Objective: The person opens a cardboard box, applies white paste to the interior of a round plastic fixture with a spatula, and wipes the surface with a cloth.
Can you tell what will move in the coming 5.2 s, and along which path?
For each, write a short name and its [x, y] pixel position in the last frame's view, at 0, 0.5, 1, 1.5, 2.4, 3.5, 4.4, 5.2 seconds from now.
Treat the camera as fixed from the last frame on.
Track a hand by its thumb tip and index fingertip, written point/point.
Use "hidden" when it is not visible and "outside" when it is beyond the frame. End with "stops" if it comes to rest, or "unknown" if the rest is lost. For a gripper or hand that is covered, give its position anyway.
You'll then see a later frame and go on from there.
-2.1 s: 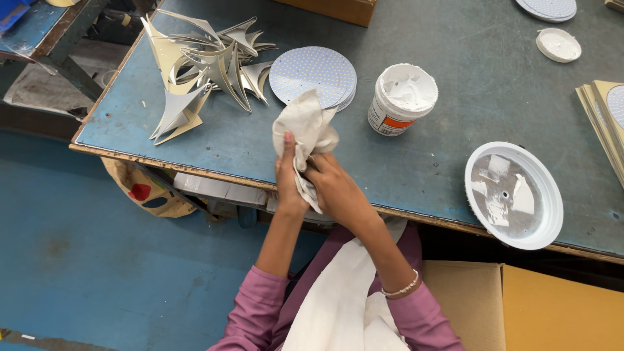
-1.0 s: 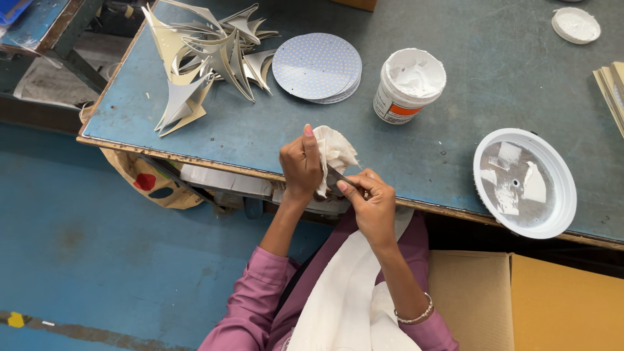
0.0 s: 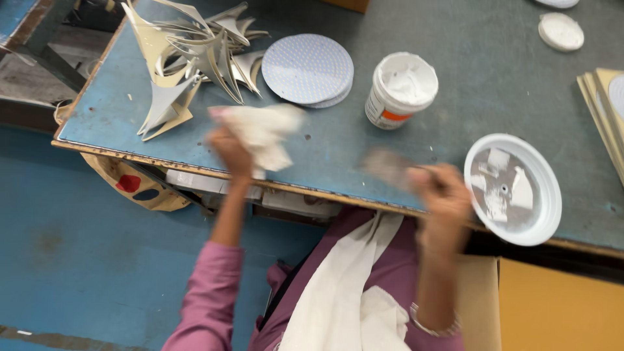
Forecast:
white wiping cloth: [261, 133] [274, 152] [231, 181] [297, 178] [305, 187] [241, 126] [247, 116] [247, 116]
flat metal spatula blade: [388, 169] [303, 181] [321, 148] [321, 148] [321, 148] [319, 177] [553, 267] [530, 167]
left hand: [244, 122]/[263, 140] [234, 131]/[255, 131] [212, 164]/[228, 162] [294, 166]/[309, 175] [292, 163]/[310, 176] [235, 113]/[210, 114] [416, 159]/[414, 155] [412, 162]/[397, 141]
right hand: [412, 173]/[413, 176] [328, 186]/[327, 186] [410, 150]/[357, 143] [290, 244]/[306, 197] [297, 240]/[292, 204] [318, 211]/[329, 181] [562, 279]/[562, 269] [547, 171]/[537, 168]

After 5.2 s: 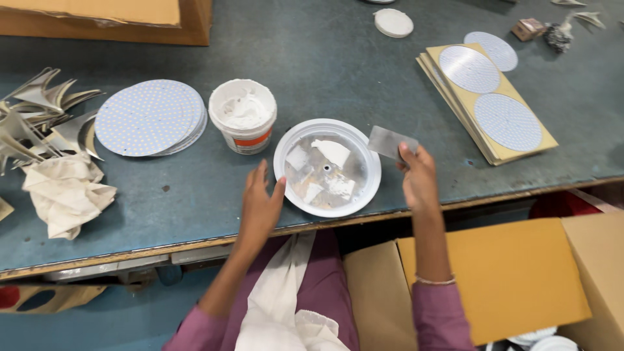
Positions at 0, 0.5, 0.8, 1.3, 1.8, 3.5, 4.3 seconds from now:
flat metal spatula blade: [392, 144] [272, 173] [242, 177] [239, 205] [247, 186] outside outside
small white tub lid: [394, 22] [394, 22] [394, 22] [391, 22] [400, 97] [211, 152] outside
left hand: [283, 176]/[266, 159] [276, 178]/[279, 178] [247, 179]/[243, 179] [246, 206]/[241, 207] [251, 186]/[250, 187] outside outside
right hand: [404, 145]/[399, 143] [344, 117]/[340, 116] [393, 51]/[403, 39] [378, 45]/[392, 35] [412, 111]/[417, 101] [152, 136]/[139, 133] outside

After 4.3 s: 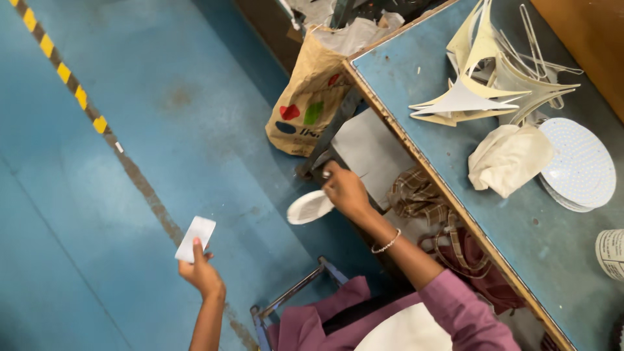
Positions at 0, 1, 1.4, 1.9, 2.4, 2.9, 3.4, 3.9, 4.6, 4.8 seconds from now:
white wiping cloth: [509, 159] [509, 159] [509, 159] [509, 159] [492, 117] [541, 124] stops
flat metal spatula blade: [196, 239] [240, 205] [261, 172] [323, 159] [475, 129] [565, 213] outside outside outside outside
small white tub lid: [311, 207] [361, 119] stops
left hand: [197, 240]/[198, 237] [240, 204]/[241, 203] [261, 174]/[262, 172] [323, 161]/[322, 159] [471, 134]/[471, 129] [561, 215]/[554, 218] outside/[614, 252] outside outside outside
right hand: [329, 184]/[329, 168] [346, 147]/[343, 150] [512, 162]/[457, 135] [474, 143]/[496, 125] [475, 139]/[484, 135] outside/[613, 235] outside outside outside outside

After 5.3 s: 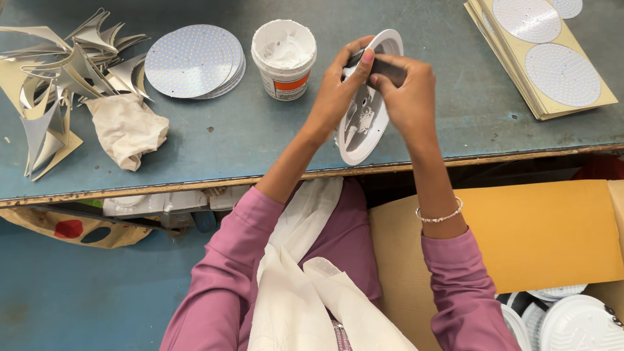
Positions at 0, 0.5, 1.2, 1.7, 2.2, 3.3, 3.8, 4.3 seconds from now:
flat metal spatula blade: [386, 71] [342, 125] [382, 136] [379, 164] [378, 137] [395, 118] [375, 164] [355, 137]
round white plastic fixture: [369, 99] [361, 90] [366, 104] [384, 112] [361, 126] [356, 131] stops
left hand: [367, 55]/[372, 42] [348, 36]/[362, 35] [366, 58]/[368, 47] [392, 99]/[386, 72] [353, 99]/[352, 78] [336, 112]/[336, 90] stops
right hand: [373, 76]/[372, 57] [355, 136]/[339, 124] [381, 138]/[377, 124] [365, 164]/[368, 150] [379, 137]/[375, 126] [393, 124]/[392, 107] [376, 161]/[368, 149] [365, 143]/[351, 125]

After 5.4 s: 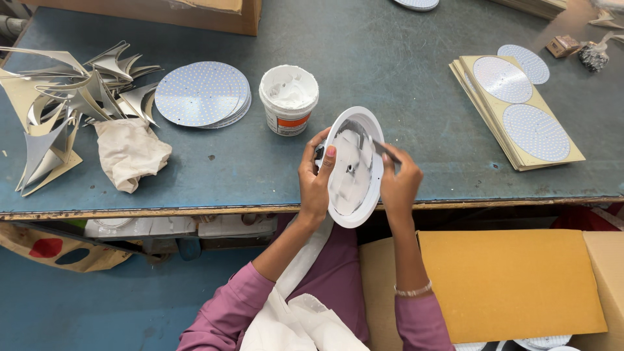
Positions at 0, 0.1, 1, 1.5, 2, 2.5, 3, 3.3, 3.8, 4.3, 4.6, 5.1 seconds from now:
flat metal spatula blade: [386, 152] [377, 141] [383, 132] [399, 146] [353, 174] [399, 190] [374, 189] [371, 189] [360, 205] [372, 163] [370, 221] [355, 209]
round white plastic fixture: [353, 167] [352, 167] [367, 167] [370, 172] [370, 170] [362, 168] [360, 166] [361, 166] [365, 168] [363, 171] [364, 169] [365, 166]
left hand: [333, 148]/[333, 132] [334, 148]/[333, 132] [354, 154]/[353, 133] [348, 152]/[352, 134] [340, 140]/[351, 128] [327, 134]/[340, 127] [331, 141]/[339, 129] [338, 144]/[342, 129] [341, 145]/[345, 130] [338, 147]/[343, 133] [337, 147]/[342, 134] [342, 151]/[346, 134]
right hand: [383, 157]/[382, 144] [378, 147]/[377, 133] [377, 129]/[383, 140] [393, 142]/[399, 147] [351, 176]/[345, 160] [398, 189]/[389, 177] [377, 197]/[375, 179] [374, 191]/[371, 178] [367, 213]/[360, 192] [377, 168]/[367, 149] [371, 221]/[364, 203] [353, 208]/[351, 195]

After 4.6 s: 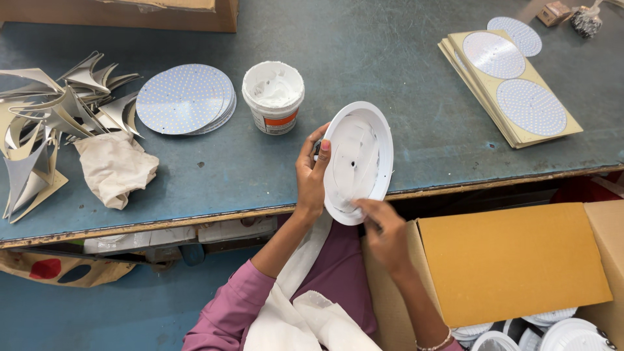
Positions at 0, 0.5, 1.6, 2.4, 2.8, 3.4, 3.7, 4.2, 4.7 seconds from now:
flat metal spatula blade: [367, 214] [351, 204] [372, 185] [379, 139] [346, 185] [390, 179] [409, 177] [409, 168] [366, 105]
round LED circuit disc: [184, 98] [184, 98] [184, 98] [184, 98] [184, 98] [184, 98] [184, 98] [175, 96] [123, 63]
left hand: [327, 143]/[332, 127] [333, 147]/[335, 128] [326, 150]/[330, 132] [326, 146]/[331, 130] [319, 137]/[328, 125] [312, 125]/[331, 127] [329, 134]/[313, 141] [221, 133]/[178, 84] [135, 84]/[135, 85]
right hand: [368, 214]/[359, 196] [349, 203]/[346, 190] [373, 188]/[369, 175] [380, 145]/[378, 130] [357, 188]/[347, 169] [391, 198]/[375, 183] [404, 177]/[406, 167] [405, 171]/[411, 162] [364, 110]/[366, 100]

